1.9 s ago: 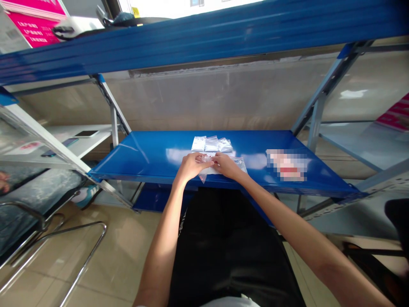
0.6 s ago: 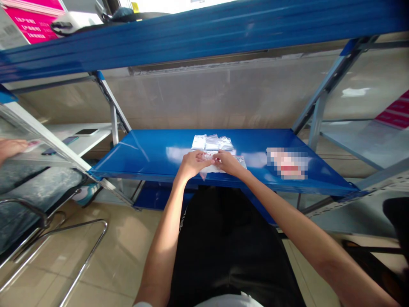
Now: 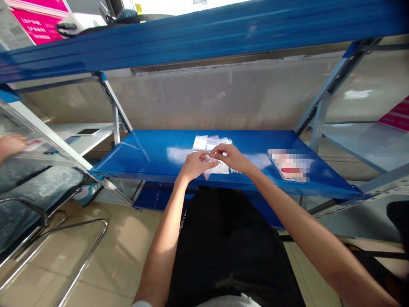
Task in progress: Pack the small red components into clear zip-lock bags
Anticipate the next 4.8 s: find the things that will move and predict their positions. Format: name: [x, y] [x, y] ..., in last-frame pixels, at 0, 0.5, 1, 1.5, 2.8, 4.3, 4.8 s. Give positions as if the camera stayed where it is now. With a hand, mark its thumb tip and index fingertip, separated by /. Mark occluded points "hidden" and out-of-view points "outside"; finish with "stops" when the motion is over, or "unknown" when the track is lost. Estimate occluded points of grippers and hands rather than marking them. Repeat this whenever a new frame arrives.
clear zip-lock bag: [208, 167] [206, 168] [204, 169] [206, 169] [223, 176] [233, 176] [234, 179]
left hand: [219, 163]/[213, 158] [217, 163]/[212, 158] [214, 163]/[207, 158] [215, 164]/[208, 157] [222, 168]/[220, 169] [229, 169]/[230, 171] [236, 173]/[236, 176]
right hand: [212, 154]/[211, 158] [219, 158]/[217, 161] [218, 162]/[214, 163] [216, 156]/[217, 158] [230, 171]/[233, 169] [238, 169]/[239, 170] [236, 173]/[236, 176]

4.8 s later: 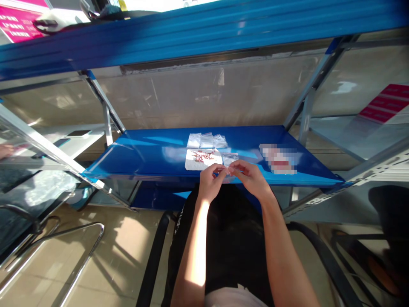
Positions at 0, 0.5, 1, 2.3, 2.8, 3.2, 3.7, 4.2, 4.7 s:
clear zip-lock bag: [227, 174] [228, 173] [239, 174] [244, 159] [241, 159] [245, 158] stops
clear zip-lock bag: hidden hidden hidden [195, 140] [195, 140] [195, 140] [194, 141] [194, 138] [208, 162]
left hand: [229, 169]/[229, 171] [229, 169]/[229, 169] [242, 170]/[236, 159] [237, 163]/[238, 166] [235, 163]/[237, 165] [194, 142]/[195, 140] [191, 146]/[189, 145] [187, 134]/[186, 134] [207, 163]/[204, 158]
right hand: [229, 168]/[229, 171] [230, 169]/[231, 170] [246, 163]/[246, 165] [249, 161]/[244, 161] [248, 159]/[241, 159] [223, 141]/[219, 139] [199, 142]/[201, 138] [199, 139]/[200, 137] [214, 161]/[214, 153]

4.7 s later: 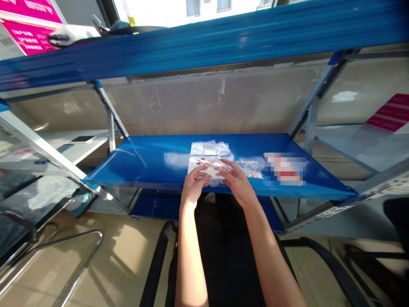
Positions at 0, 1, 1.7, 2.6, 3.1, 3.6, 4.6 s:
clear zip-lock bag: [212, 171] [216, 176] [217, 178] [208, 181] [208, 181] [207, 182] [208, 175]
left hand: [211, 172]/[207, 166] [220, 183]/[215, 165] [223, 182]/[215, 165] [214, 180]/[208, 168] [213, 180]/[210, 170] [214, 180]/[209, 169] [218, 172]/[213, 168]
right hand: [218, 171]/[217, 162] [217, 176]/[218, 176] [218, 174]/[220, 179] [220, 163]/[219, 163] [219, 166]/[216, 166] [218, 166]/[216, 167] [219, 160]/[215, 161]

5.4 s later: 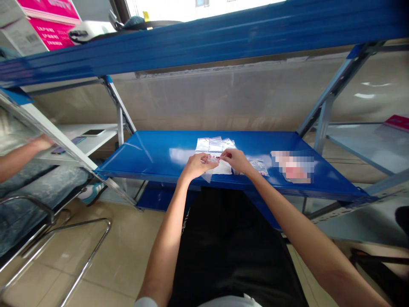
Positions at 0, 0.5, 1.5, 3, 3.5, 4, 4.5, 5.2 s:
right hand: [222, 158]/[221, 159] [216, 156]/[216, 161] [221, 159]/[219, 160] [220, 161]/[217, 163] [213, 157]/[214, 160] [224, 157]/[221, 158] [221, 159]/[218, 160] [214, 155]/[215, 159]

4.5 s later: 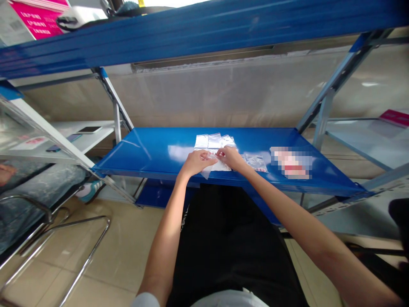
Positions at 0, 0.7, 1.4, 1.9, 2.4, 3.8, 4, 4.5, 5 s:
clear zip-lock bag: [207, 166] [207, 166] [206, 166] [205, 166] [206, 165] [209, 167] [211, 167] [221, 170] [232, 170]
left hand: [218, 161]/[212, 158] [220, 161]/[215, 157] [218, 161]/[214, 158] [217, 160]/[213, 157] [218, 160]/[213, 158] [220, 164]/[215, 161] [222, 164]/[218, 159] [222, 163]/[222, 158] [227, 172]/[228, 170]
right hand: [221, 156]/[217, 156] [214, 152]/[214, 155] [220, 164]/[217, 162] [221, 155]/[218, 156] [217, 151]/[217, 153] [215, 154]/[216, 157] [215, 154]/[219, 162] [226, 166]/[230, 169] [236, 164]/[241, 162]

